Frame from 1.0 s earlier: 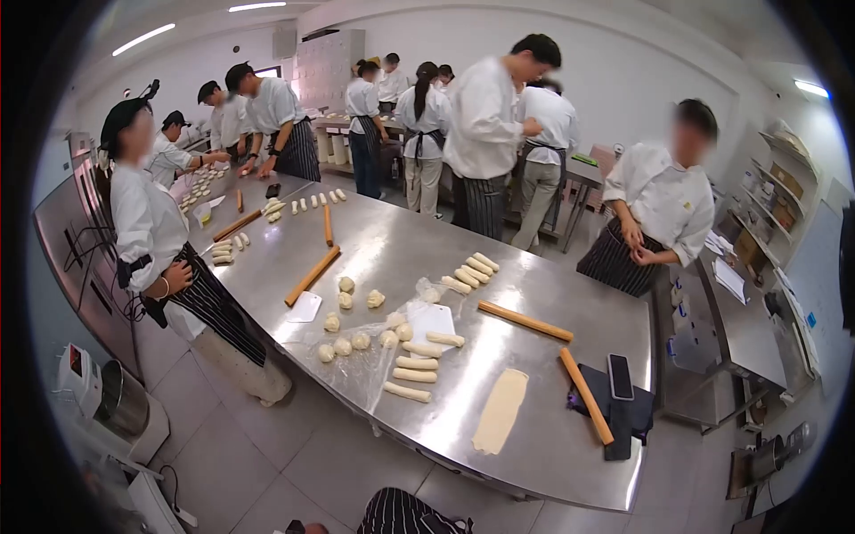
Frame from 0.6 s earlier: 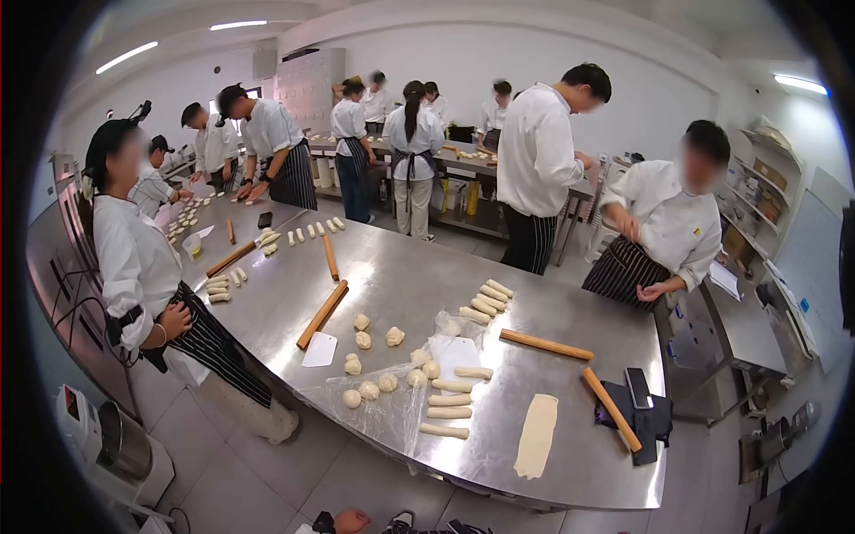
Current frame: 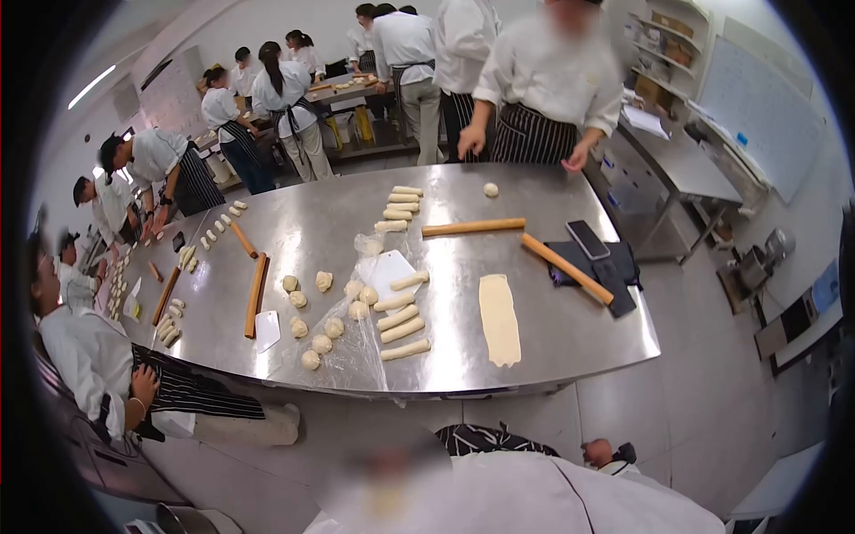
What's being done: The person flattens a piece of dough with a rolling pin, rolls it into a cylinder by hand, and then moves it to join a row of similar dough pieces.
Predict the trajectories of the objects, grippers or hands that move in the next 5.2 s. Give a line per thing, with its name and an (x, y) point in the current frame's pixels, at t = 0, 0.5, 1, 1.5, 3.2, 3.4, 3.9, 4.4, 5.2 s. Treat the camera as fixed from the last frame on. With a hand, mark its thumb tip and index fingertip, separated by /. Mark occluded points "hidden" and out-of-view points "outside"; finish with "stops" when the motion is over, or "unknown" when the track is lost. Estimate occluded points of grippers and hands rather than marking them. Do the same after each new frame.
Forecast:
left hand: (409, 459)/(404, 461) (400, 451)/(394, 449) (398, 460)/(391, 460) (406, 451)/(400, 453) (169, 445)/(145, 438) (180, 436)/(170, 430) (172, 429)/(133, 434) (412, 484)/(412, 489) (354, 500)/(348, 497)
right hand: (580, 458)/(582, 451) (580, 445)/(585, 445) (574, 436)/(577, 438) (561, 391)/(563, 385) (534, 169)/(571, 118) (547, 157)/(566, 125) (511, 181)/(529, 136) (498, 325)/(499, 317) (379, 408)/(378, 405)

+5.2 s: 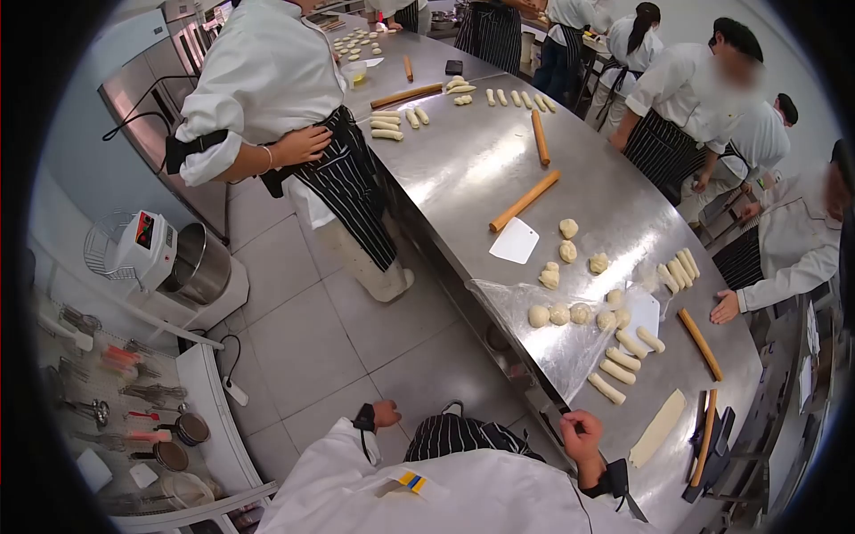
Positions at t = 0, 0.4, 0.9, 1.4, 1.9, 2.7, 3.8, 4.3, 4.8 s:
left hand: (399, 418)/(394, 406) (422, 421)/(416, 413) (431, 415)/(426, 407) (581, 420)/(583, 411) (581, 425)/(583, 417) (609, 364)/(595, 361) (616, 349)/(599, 348) (621, 339)/(606, 338) (620, 335)/(610, 337)
right hand: (560, 420)/(563, 418) (577, 417)/(578, 415) (584, 459)/(591, 467) (658, 479)/(657, 495) (653, 473)/(653, 489) (645, 396)/(642, 402) (638, 361)/(637, 364) (641, 350)/(639, 358) (646, 352)/(640, 359)

